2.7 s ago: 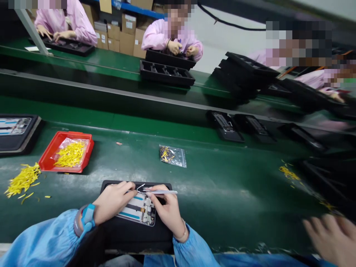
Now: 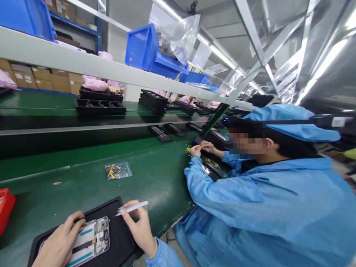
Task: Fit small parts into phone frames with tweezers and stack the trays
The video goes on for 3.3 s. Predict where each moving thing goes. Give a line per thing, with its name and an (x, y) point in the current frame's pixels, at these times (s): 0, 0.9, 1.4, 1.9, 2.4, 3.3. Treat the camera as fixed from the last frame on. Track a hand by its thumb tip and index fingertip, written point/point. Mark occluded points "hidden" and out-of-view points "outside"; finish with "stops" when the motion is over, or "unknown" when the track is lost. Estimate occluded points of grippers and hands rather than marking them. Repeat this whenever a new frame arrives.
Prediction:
metal tweezers: (133, 208) (112, 212) stops
left hand: (66, 233)/(84, 225) (80, 227)/(86, 222) (82, 232)/(87, 232) (84, 233)/(88, 232) (83, 232)/(89, 229) (84, 234)/(90, 229)
right hand: (122, 210)/(123, 209) (103, 217)/(100, 220) (99, 217)/(96, 222) (99, 218)/(94, 223) (101, 216)/(96, 222) (103, 214)/(99, 219)

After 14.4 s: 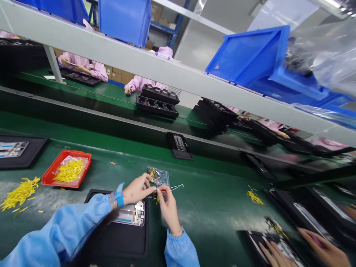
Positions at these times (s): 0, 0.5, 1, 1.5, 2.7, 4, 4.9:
small flex part with yellow backing: (157, 189) (153, 189) (153, 187) (155, 190) (119, 189) (115, 177) (96, 187)
left hand: (154, 190)/(152, 186) (151, 186)/(149, 188) (147, 184)/(145, 187) (146, 186)/(145, 190) (113, 191)/(120, 191) (62, 166)/(63, 168) (93, 189)/(96, 190)
right hand: (158, 189)/(157, 190) (155, 192)/(154, 188) (157, 194)/(156, 187) (159, 190)/(156, 193) (120, 190)/(116, 194) (119, 181)/(114, 180) (101, 183)/(97, 183)

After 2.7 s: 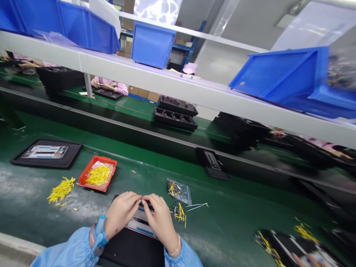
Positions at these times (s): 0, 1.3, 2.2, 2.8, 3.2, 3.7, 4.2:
small flex part with yellow backing: (142, 198) (138, 186) (122, 193) (116, 189) (95, 192) (107, 195) (133, 217)
left hand: (137, 200)/(143, 200) (93, 170)/(93, 172) (119, 194)/(121, 196) (112, 192)/(114, 194) (98, 193)/(95, 192) (107, 196)/(103, 192) (134, 218)/(132, 220)
right hand: (143, 200)/(139, 204) (141, 190)/(136, 189) (126, 190)/(122, 190) (120, 186)/(116, 189) (106, 166)/(104, 167) (106, 200)/(108, 196) (134, 220)/(134, 220)

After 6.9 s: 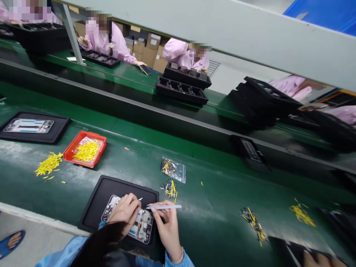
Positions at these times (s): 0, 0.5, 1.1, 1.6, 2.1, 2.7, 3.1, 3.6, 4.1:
metal tweezers: (165, 207) (164, 209) (163, 212) (160, 216) (160, 216) (160, 217) (166, 221) (161, 216) (156, 213)
left hand: (136, 205)/(139, 210) (143, 202)/(143, 204) (134, 206)/(140, 210) (136, 206)/(139, 211) (133, 208)/(139, 210) (137, 220)/(140, 211) (138, 222)/(140, 212) (135, 209)/(138, 209) (133, 204)/(135, 209)

